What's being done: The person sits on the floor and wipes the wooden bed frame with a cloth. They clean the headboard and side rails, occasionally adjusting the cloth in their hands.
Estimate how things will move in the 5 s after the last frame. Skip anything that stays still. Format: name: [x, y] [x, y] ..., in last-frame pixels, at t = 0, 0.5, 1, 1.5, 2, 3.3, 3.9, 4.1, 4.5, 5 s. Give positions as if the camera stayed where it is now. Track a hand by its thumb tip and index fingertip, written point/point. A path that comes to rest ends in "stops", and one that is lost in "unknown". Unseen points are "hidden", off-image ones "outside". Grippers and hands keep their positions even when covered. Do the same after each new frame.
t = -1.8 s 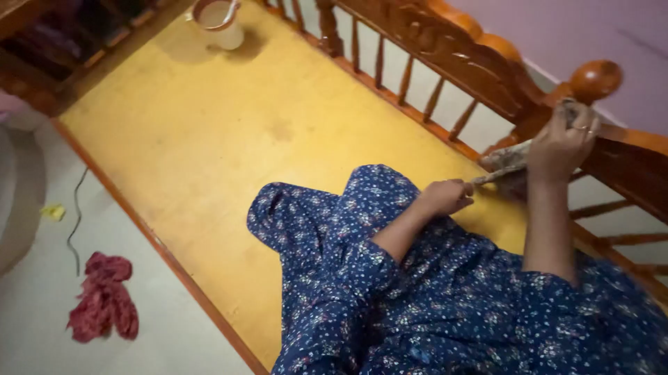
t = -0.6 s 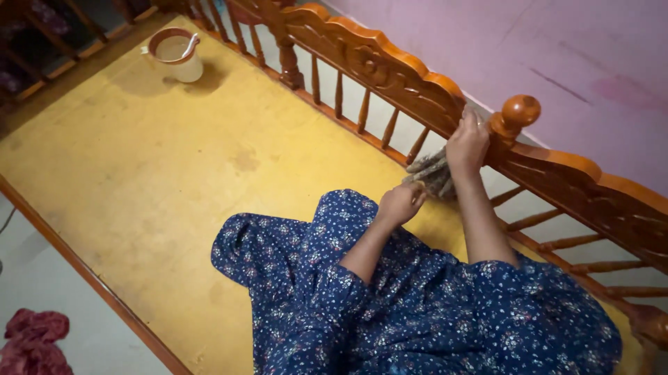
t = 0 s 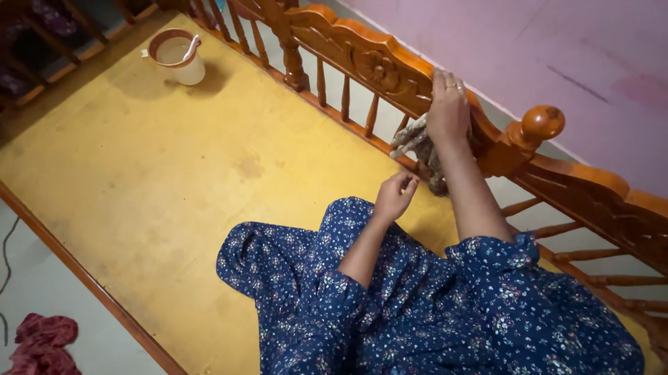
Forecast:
grey patterned cleaning cloth: [420, 146] [426, 149] [445, 180] [422, 158] [399, 128] [448, 223] [457, 222] [454, 220] [456, 204] [454, 202]
left hand: [417, 180]/[415, 178] [411, 176]/[409, 174] [413, 184]/[410, 183] [423, 180]/[420, 179] [424, 178]/[422, 175] [467, 221]/[465, 200] [455, 197]/[456, 183] [452, 192]/[453, 182] [462, 191]/[453, 172] [443, 179]/[444, 181]
right hand: [445, 95]/[438, 69] [447, 97]/[441, 78] [478, 142]/[476, 129] [445, 117]/[444, 102] [408, 80]/[405, 64] [470, 213]/[472, 201] [465, 205]/[464, 197] [464, 205]/[462, 199] [465, 201]/[464, 197] [471, 197]/[470, 193]

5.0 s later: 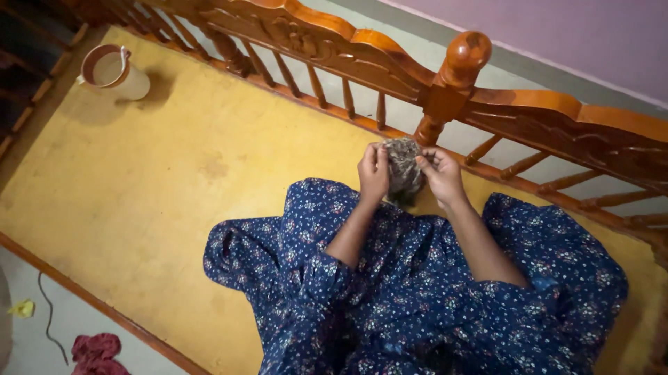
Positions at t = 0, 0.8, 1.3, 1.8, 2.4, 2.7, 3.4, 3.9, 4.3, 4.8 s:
grey patterned cleaning cloth: [403, 169] [397, 134] [401, 143] [396, 140] [406, 143] [400, 144] [388, 140] [398, 142] [377, 137] [382, 132]
left hand: [384, 149]/[388, 150] [429, 135]/[412, 101] [407, 126]/[395, 96] [385, 106]/[389, 85] [408, 124]/[409, 96] [389, 131]/[399, 111] [378, 115]/[371, 89] [397, 116]/[379, 98] [356, 102]/[338, 86] [377, 108]/[357, 85]
right hand: [419, 159]/[418, 154] [491, 139]/[546, 113] [490, 139]/[550, 117] [492, 142]/[551, 121] [491, 144]/[550, 126] [495, 147]/[551, 126] [500, 145]/[560, 128] [501, 144]/[551, 132] [498, 143]/[549, 128] [501, 144]/[547, 128]

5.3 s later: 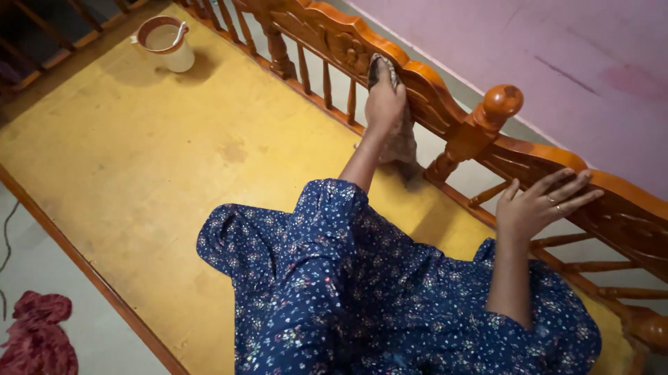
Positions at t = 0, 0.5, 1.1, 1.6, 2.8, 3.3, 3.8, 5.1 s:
grey patterned cleaning cloth: [397, 127] [383, 163] [395, 121] [377, 87] [434, 143] [433, 199] [463, 206] [554, 212]
left hand: [400, 86]/[380, 59] [424, 169]/[422, 139] [426, 114]/[419, 83] [394, 35]/[390, 24] [473, 139]/[470, 111] [438, 182]/[431, 184] [421, 176]/[421, 174] [443, 210]/[443, 206]
right hand: [519, 186]/[569, 181] [520, 185]/[567, 176] [523, 187]/[575, 180] [525, 188]/[579, 181] [536, 192]/[575, 163] [455, 202]/[463, 180] [509, 192]/[519, 193] [641, 211]/outside

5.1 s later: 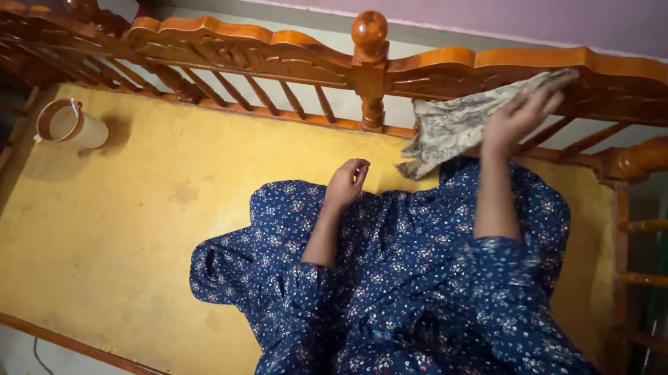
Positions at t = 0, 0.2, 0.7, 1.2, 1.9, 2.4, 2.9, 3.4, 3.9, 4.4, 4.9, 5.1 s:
grey patterned cleaning cloth: [459, 125] [449, 142] [459, 137] [449, 143] [448, 146] [467, 147] [441, 150] [454, 144] [476, 137] [483, 136] [473, 134] [464, 136]
left hand: [367, 169]/[367, 165] [368, 169]/[369, 166] [368, 170]/[368, 165] [372, 171]/[372, 167] [373, 170]/[373, 166] [374, 172]/[374, 167] [376, 173]/[376, 169] [377, 174]/[376, 170] [378, 176]/[377, 171] [379, 179]/[378, 175] [380, 175]/[381, 172] [379, 174]/[379, 170]
right hand: [527, 89]/[566, 76] [495, 103]/[524, 80] [502, 95]/[543, 71] [477, 106]/[511, 87] [481, 118]/[508, 92] [513, 130]/[558, 108] [444, 116]/[473, 96] [487, 119]/[498, 101] [538, 104]/[538, 100] [550, 88]/[560, 73] [480, 97]/[500, 72] [484, 99]/[506, 76]

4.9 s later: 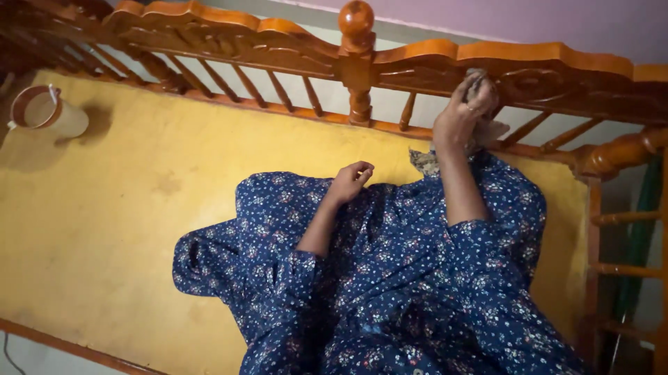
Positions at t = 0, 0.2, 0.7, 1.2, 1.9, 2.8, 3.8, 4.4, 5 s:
grey patterned cleaning cloth: [459, 130] [450, 132] [426, 120] [436, 144] [394, 132] [406, 121] [447, 123] [420, 128] [419, 132]
left hand: [370, 172]/[370, 168] [369, 170]/[369, 167] [367, 172]/[367, 168] [351, 160]/[354, 155] [324, 144]/[329, 141] [332, 148]/[339, 145] [346, 158]/[349, 155] [340, 161]/[341, 159] [343, 159]/[345, 159]
right hand: [465, 94]/[484, 69] [469, 96]/[489, 74] [401, 115]/[393, 99] [459, 112]/[454, 111] [408, 100]/[402, 87] [412, 62]/[427, 45] [480, 72]/[476, 52] [453, 55]/[443, 53] [430, 108]/[441, 91]

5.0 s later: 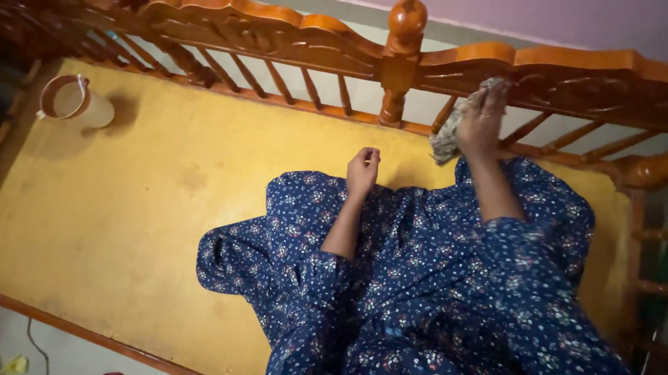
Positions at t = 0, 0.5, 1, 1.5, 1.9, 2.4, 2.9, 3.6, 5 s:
grey patterned cleaning cloth: [457, 127] [449, 124] [437, 126] [441, 140] [431, 152] [416, 140] stops
left hand: [376, 153]/[377, 152] [381, 147]/[386, 146] [388, 149]/[392, 146] [391, 151]/[393, 148] [390, 155]/[390, 151] [390, 154]/[392, 150] [394, 156]/[391, 156] [402, 157]/[404, 149] [401, 162]/[401, 153]
right hand: [470, 103]/[486, 85] [434, 115]/[470, 104] [436, 109]/[451, 101] [435, 128]/[450, 118] [428, 136]/[430, 130] [414, 122]/[421, 111] [397, 117]/[412, 96] [400, 132]/[409, 109] [409, 135]/[410, 115]

